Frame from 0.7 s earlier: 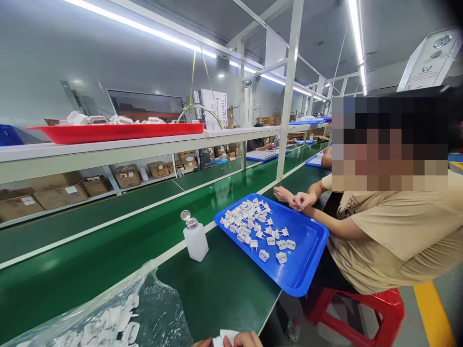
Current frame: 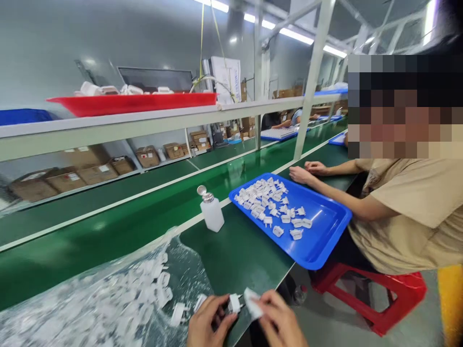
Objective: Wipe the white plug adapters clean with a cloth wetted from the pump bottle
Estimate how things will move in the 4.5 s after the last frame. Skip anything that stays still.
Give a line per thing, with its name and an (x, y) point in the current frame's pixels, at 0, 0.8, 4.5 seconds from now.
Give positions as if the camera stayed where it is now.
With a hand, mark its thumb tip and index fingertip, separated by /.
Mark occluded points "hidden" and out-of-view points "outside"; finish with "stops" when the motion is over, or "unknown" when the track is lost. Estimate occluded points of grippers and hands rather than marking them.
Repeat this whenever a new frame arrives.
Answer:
white cloth: (252, 303) (253, 323) hidden
right hand: (257, 312)/(250, 318) (264, 327)/(246, 316) unknown

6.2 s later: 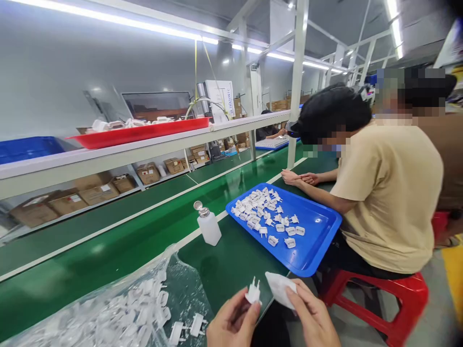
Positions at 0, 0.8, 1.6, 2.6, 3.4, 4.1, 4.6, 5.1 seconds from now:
white cloth: (281, 288) (323, 303) (254, 289) (255, 288) (255, 288) hidden hidden (255, 289)
right hand: (285, 291)/(280, 290) (330, 295)/(321, 297) (353, 276)/(312, 253) (342, 280)/(303, 259) (346, 288)/(335, 301) unknown

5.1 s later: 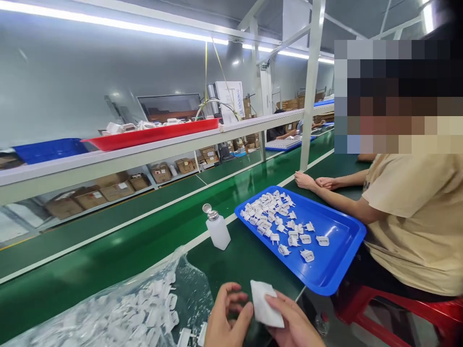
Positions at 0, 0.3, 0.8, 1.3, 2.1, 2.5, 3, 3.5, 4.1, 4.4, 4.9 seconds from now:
white cloth: (266, 304) (251, 259) (256, 254) (257, 257) (259, 260) (262, 260) (264, 259) (265, 258) (263, 256) (259, 259) (258, 264)
white pump bottle with metal lid: (218, 230) (215, 228) (220, 222) (227, 243) (223, 241) (226, 240) (227, 239) (236, 246) (226, 233) (224, 232) (224, 236)
left hand: (247, 299)/(239, 290) (224, 235)/(205, 231) (228, 227)/(213, 213) (222, 258)/(232, 228) (224, 252)/(246, 233) (226, 249)/(251, 231) (226, 250)/(249, 229) (234, 257)/(248, 237) (239, 230)/(227, 220) (232, 228)/(226, 223) outside/(219, 322)
right hand: (266, 296)/(258, 292) (253, 256)/(249, 255) (259, 250)/(254, 249) (261, 252)/(256, 247) (262, 251)/(257, 246) (265, 250)/(259, 245) (267, 249)/(261, 244) (269, 249)/(263, 244) (269, 250)/(263, 244) (265, 253)/(260, 248) (261, 258)/(258, 255)

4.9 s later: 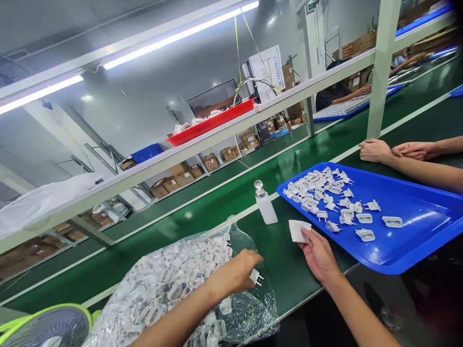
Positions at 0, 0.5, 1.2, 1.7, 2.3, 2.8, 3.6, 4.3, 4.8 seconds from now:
white cloth: (300, 231) (295, 235) (301, 247) (288, 274) (285, 271) (286, 272) (315, 280) (290, 268) (284, 260)
white plug adapter: (255, 277) (278, 270) (286, 273) hidden hidden hidden (288, 269) (288, 271) (289, 272)
left hand: (254, 287)/(264, 265) (279, 266)/(278, 256) (279, 276)/(273, 254) (276, 275)/(286, 270) (276, 276)/(289, 278) (276, 276)/(288, 273) (279, 262)/(279, 262) (277, 271)/(286, 262) (276, 273)/(288, 267)
right hand: (302, 227)/(299, 225) (296, 228)/(293, 225) (303, 254)/(297, 243) (301, 285)/(282, 260) (297, 281)/(281, 259) (294, 280)/(279, 262) (323, 288)/(313, 269) (297, 278)/(284, 255) (290, 266)/(278, 256)

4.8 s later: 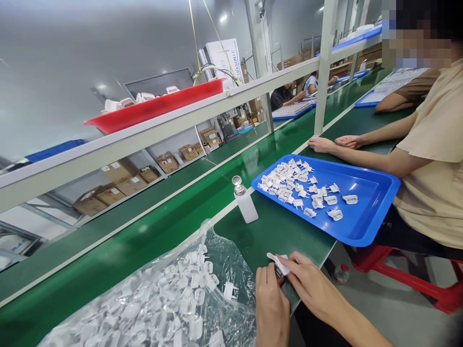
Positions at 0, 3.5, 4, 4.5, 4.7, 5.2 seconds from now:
white cloth: (279, 264) outside (346, 322) (337, 290) (326, 292) (320, 276)
white plug adapter: (279, 273) hidden hidden (361, 212) stops
white plug adapter: (229, 290) (229, 290) (229, 290) (233, 292) (238, 292) (279, 275)
right hand: (287, 269)/(270, 261) outside unknown

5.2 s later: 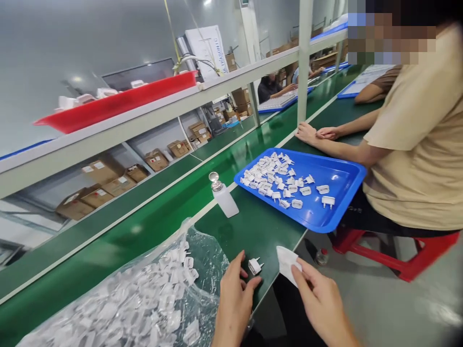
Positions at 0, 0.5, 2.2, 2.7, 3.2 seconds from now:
white cloth: (289, 264) (256, 265) hidden (282, 279) hidden
white plug adapter: (255, 266) hidden (253, 282) (266, 291) (272, 293)
left hand: (255, 275)/(247, 254) (248, 275)/(257, 264) (258, 285)/(253, 273) (261, 289)/(268, 291) (264, 290)/(272, 294)
right hand: (292, 269)/(285, 260) (263, 275)/(250, 265) unknown

